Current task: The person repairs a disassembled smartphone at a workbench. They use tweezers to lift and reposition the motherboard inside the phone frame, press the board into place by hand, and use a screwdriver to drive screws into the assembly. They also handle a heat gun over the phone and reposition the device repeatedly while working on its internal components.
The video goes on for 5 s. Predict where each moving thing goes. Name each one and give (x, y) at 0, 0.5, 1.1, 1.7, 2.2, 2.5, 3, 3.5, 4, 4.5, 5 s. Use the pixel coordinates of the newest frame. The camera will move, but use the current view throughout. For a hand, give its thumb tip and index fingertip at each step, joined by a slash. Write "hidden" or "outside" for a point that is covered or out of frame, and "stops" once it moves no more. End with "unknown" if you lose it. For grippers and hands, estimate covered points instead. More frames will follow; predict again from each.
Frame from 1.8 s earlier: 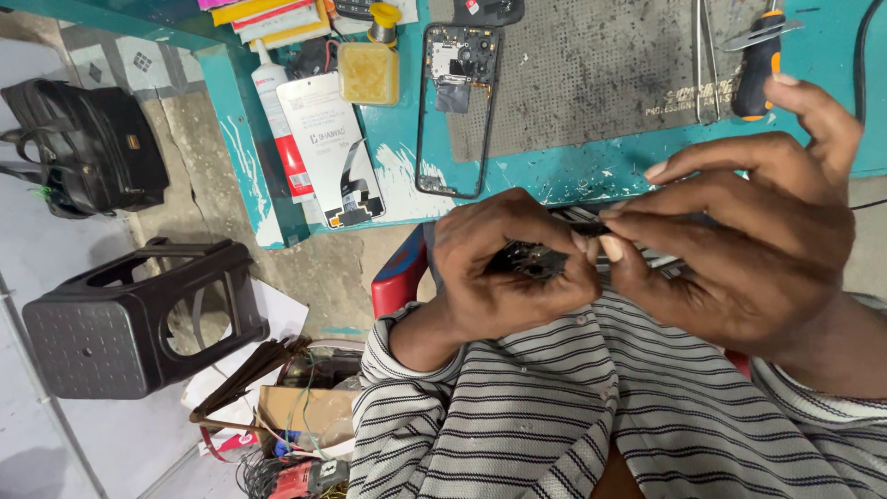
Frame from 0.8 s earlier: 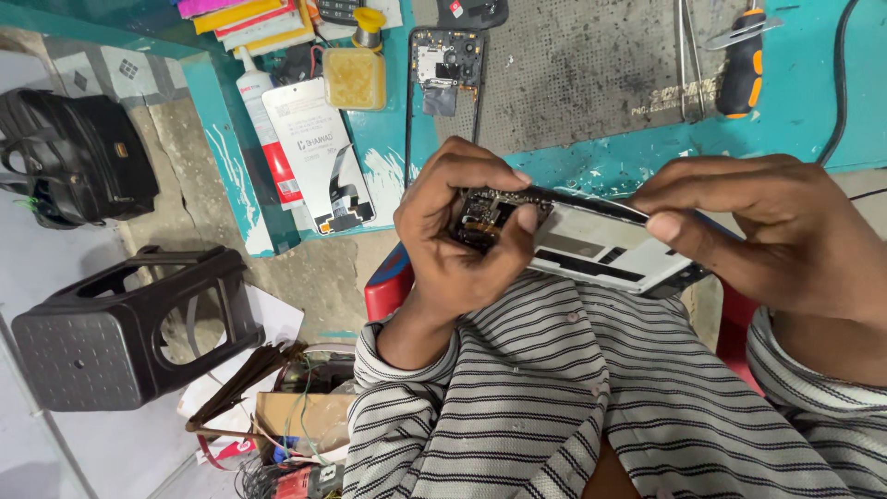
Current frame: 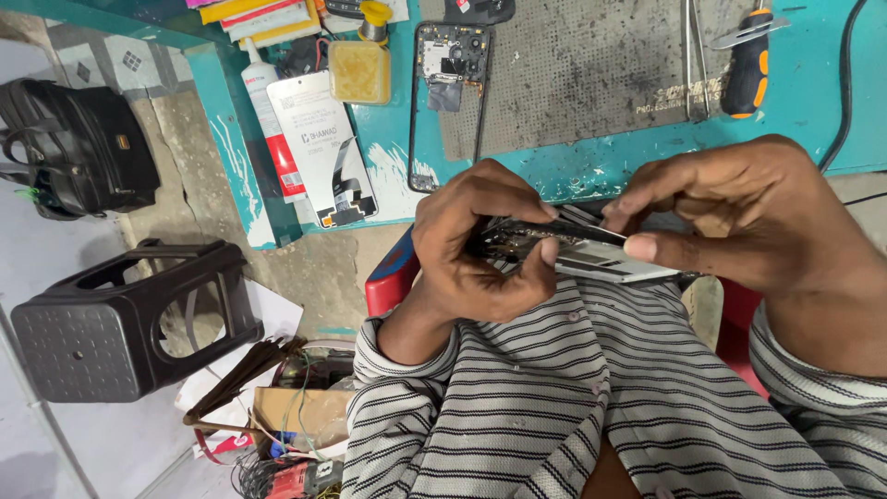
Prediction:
opened smartphone chassis with motherboard: (585, 247) (584, 239) (588, 226) (590, 228) (591, 219) (586, 213) (585, 218) (586, 221) (587, 213) (585, 201) (586, 195)
left hand: (549, 233)/(532, 206) (554, 229)/(538, 203) (552, 196)/(540, 172) (571, 204)/(543, 169) (575, 189)/(542, 158) (569, 186)/(540, 150) (567, 198)/(538, 161) (565, 202)/(533, 169) (564, 189)/(530, 159) (568, 180)/(546, 116) (572, 177)/(542, 117)
right hand: (641, 243)/(622, 216) (635, 212)/(656, 188) (609, 213)/(646, 199) (604, 213)/(632, 204) (600, 198)/(642, 191) (599, 195)/(642, 208) (599, 203)/(656, 216) (601, 214)/(652, 222) (598, 196)/(641, 189) (610, 187)/(624, 178) (602, 166)/(620, 159)

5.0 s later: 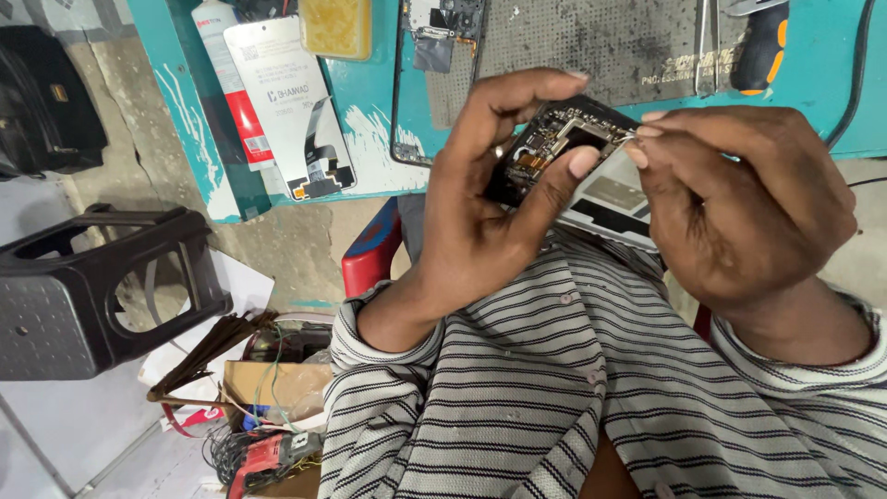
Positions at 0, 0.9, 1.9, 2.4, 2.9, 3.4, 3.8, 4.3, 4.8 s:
opened smartphone chassis with motherboard: (607, 177) (606, 177) (601, 198) (602, 199) (603, 202) (602, 201) (602, 200) (607, 192) (608, 191)
left hand: (592, 155)/(565, 82) (566, 158)/(551, 132) (576, 193)/(541, 160) (580, 191)/(541, 161) (582, 188)/(542, 161) (584, 188)/(547, 161) (583, 189)/(551, 162) (584, 177)/(552, 146) (585, 175)/(556, 145)
right hand: (626, 144)/(649, 137) (625, 155)/(663, 137) (634, 177)/(667, 179) (636, 171)/(668, 179) (631, 182)/(662, 185) (624, 172)/(656, 179) (618, 172)/(653, 177) (621, 160)/(652, 161) (623, 162)/(653, 161)

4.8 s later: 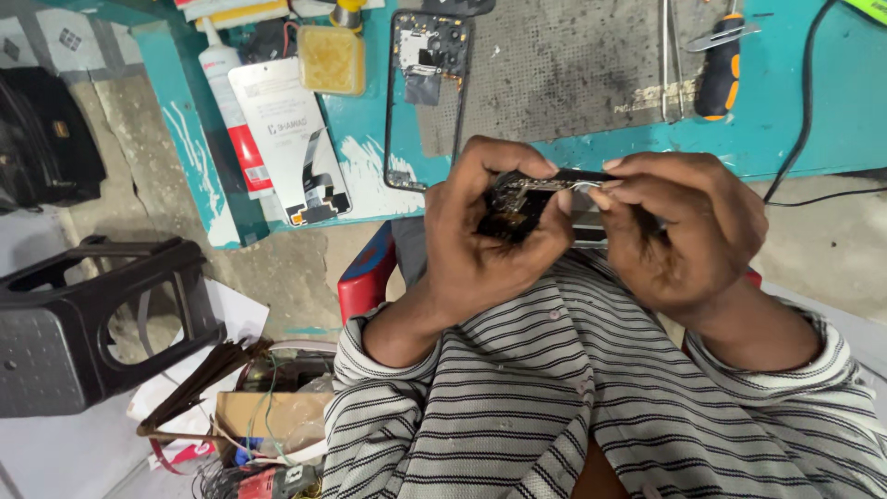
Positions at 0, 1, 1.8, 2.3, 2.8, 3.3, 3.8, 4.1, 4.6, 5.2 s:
opened smartphone chassis with motherboard: (585, 208) (587, 210) (587, 210) (583, 211) (582, 210) (582, 210) (588, 214) (578, 215) (574, 215) (586, 231)
left hand: (564, 194)/(536, 169) (565, 203)/(539, 176) (568, 197)/(537, 173) (556, 201)/(534, 179) (563, 204)/(535, 179) (561, 198)/(530, 175) (567, 188)/(536, 167) (543, 168)/(512, 147) (539, 165)/(505, 147) (563, 189)/(540, 161)
right hand: (597, 182)/(622, 181) (599, 189)/(628, 190) (596, 192)/(627, 188) (599, 187)/(626, 191) (593, 195)/(625, 192) (590, 191)/(621, 189) (600, 188)/(616, 174) (650, 181)/(643, 168) (651, 200)/(656, 174) (609, 195)/(614, 183)

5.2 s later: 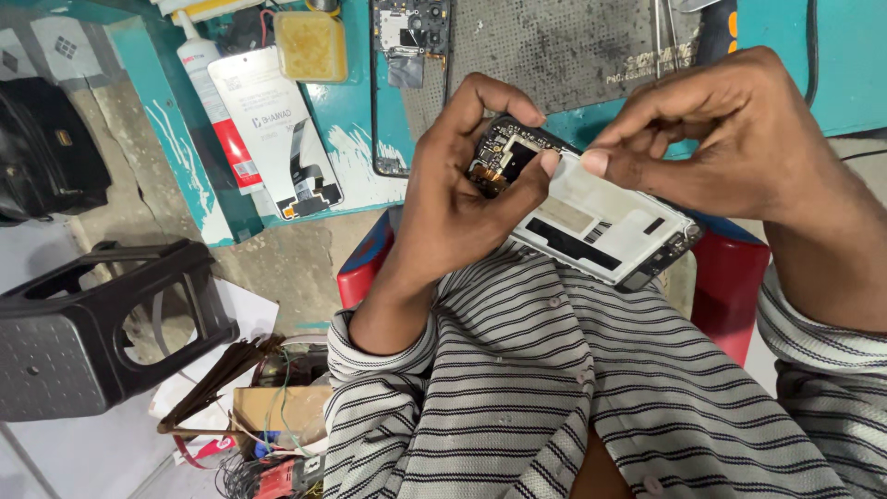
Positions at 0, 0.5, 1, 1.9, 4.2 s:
opened smartphone chassis with motherboard: (582, 205) (575, 207) (571, 199) (549, 161) (478, 103)
left hand: (554, 161)/(528, 131) (552, 163)/(529, 125) (544, 149)/(515, 119) (502, 104)/(470, 72) (379, 143)/(381, 94)
right hand: (606, 166)/(612, 153) (607, 174)/(604, 143) (634, 189)/(621, 152) (682, 170)/(653, 135) outside

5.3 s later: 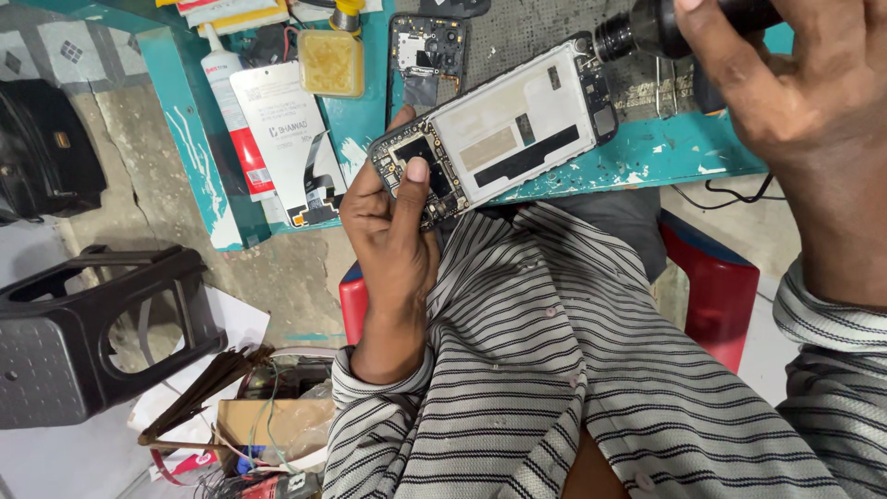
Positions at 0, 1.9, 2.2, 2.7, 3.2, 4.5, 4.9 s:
opened smartphone chassis with motherboard: (496, 132) (494, 146) (521, 157) stops
dark bottle with white label: (679, 22) outside stops
green and black toothbrush: hidden hidden hidden (652, 117) (655, 79) (682, 72) (678, 90)
left hand: (421, 164)/(406, 122) (443, 191)/(436, 163) (485, 192)/(481, 171) (487, 187)/(482, 172) (486, 184)/(476, 166) stops
right hand: (791, 38)/(721, 7) (777, 15)/outside (816, 11)/(800, 7) (634, 160)/(602, 116) (634, 139)/(606, 103) (632, 116)/(609, 93) (638, 124)/(614, 100)

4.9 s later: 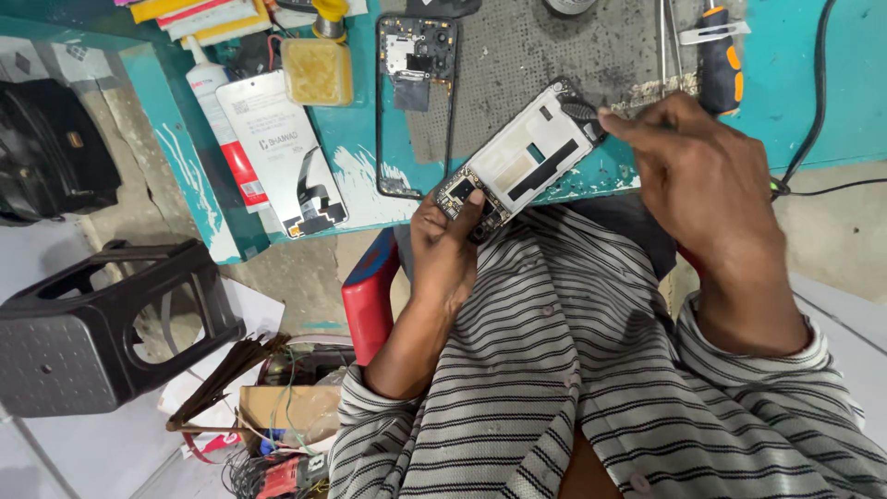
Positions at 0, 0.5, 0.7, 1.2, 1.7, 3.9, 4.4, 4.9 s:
opened smartphone chassis with motherboard: (517, 158) (519, 160) (520, 159) (541, 141) (593, 97) (599, 80) stops
green and black toothbrush: (651, 139) (648, 139) (723, 130) outside outside hidden hidden hidden
black and orange screwdriver: (719, 60) (719, 60) (719, 60) (719, 60) (791, 27) (822, 100) (792, 131) (688, 173)
thin flat metal blade: (714, 32) (714, 32) (714, 32) (714, 32) (768, 37) hidden hidden hidden
left hand: (477, 196)/(470, 178) (477, 198)/(472, 178) (478, 200)/(471, 178) (500, 175)/(466, 141) (556, 128)/(515, 90) unknown
right hand: (631, 136)/(605, 113) (634, 136)/(608, 103) (781, 112)/(770, 53) (650, 107)/(704, 61) (758, 55)/(805, 13) (813, 109)/(847, 97) (832, 159)/(824, 118) (674, 196)/(662, 190)

